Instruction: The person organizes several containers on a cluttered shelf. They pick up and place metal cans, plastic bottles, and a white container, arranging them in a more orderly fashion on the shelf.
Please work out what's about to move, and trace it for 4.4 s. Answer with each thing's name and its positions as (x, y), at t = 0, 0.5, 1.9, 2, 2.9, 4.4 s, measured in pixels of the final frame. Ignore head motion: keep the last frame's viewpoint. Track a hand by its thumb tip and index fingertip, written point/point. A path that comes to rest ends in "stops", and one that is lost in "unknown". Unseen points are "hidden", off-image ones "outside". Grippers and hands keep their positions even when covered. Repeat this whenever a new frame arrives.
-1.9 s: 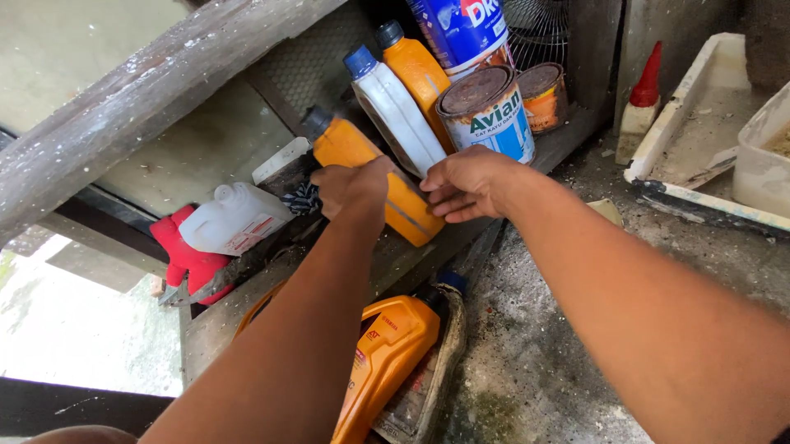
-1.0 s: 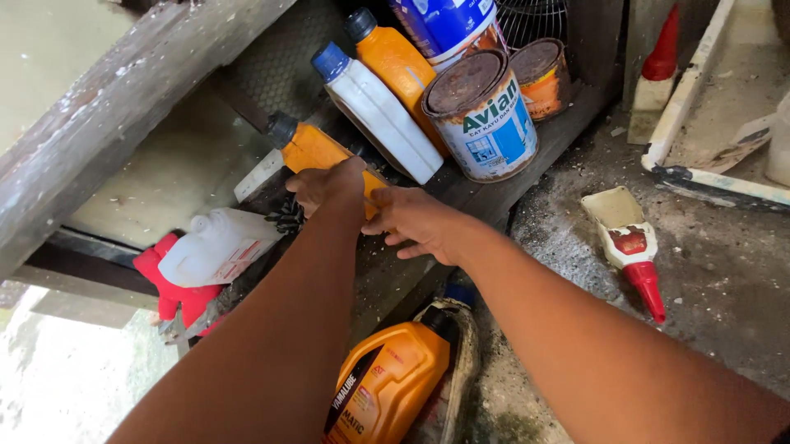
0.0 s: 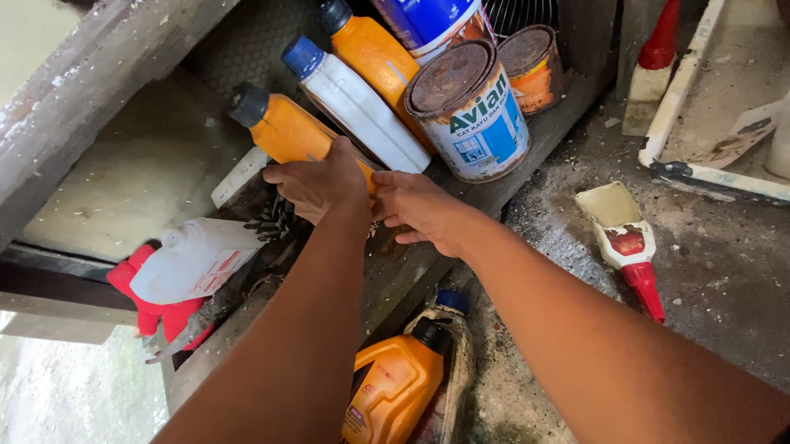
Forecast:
orange oil bottle with dark grey cap and grey stripe: (306, 141) (303, 142) (336, 147) (335, 146) (338, 149) (335, 165)
left hand: (338, 152)/(269, 175) (328, 147)/(270, 172) (364, 169)/(340, 180) (362, 169)/(334, 176) (372, 194)/(368, 202) (356, 186)/(320, 181)
right hand: (369, 204)/(374, 176) (360, 214)/(370, 182) (372, 220)/(387, 189) (372, 219)/(387, 187) (388, 216)/(408, 193) (374, 258)/(395, 215)

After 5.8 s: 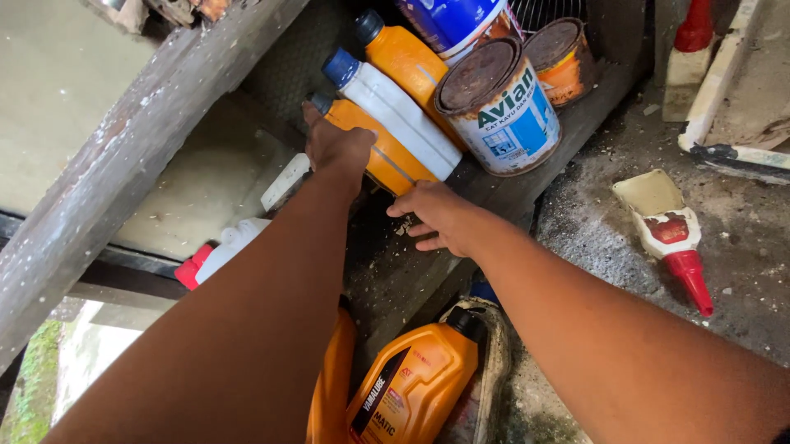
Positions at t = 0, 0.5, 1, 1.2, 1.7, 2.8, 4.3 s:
left hand: (374, 132)/(302, 109) (369, 137)/(302, 115) (370, 133)/(317, 147) (370, 135)/(315, 152) (378, 136)/(344, 148) (377, 137)/(332, 148) (377, 163)/(323, 140)

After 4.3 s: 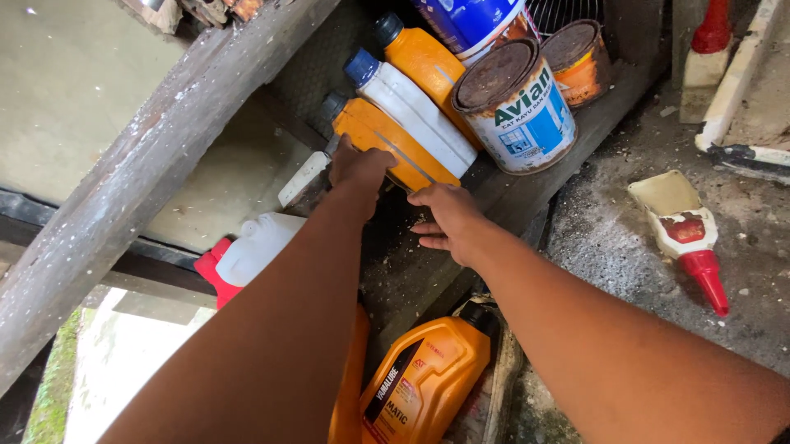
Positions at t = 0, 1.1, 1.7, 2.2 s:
orange oil bottle with dark grey cap and grey stripe: (393, 148) (394, 152) (387, 161) (388, 163)
left hand: (393, 160)/(341, 137) (396, 171)/(355, 140) (398, 194)/(367, 173) (426, 225)/(425, 225)
right hand: (408, 196)/(438, 191) (397, 200)/(425, 192) (426, 208)/(447, 197) (426, 239)/(424, 238)

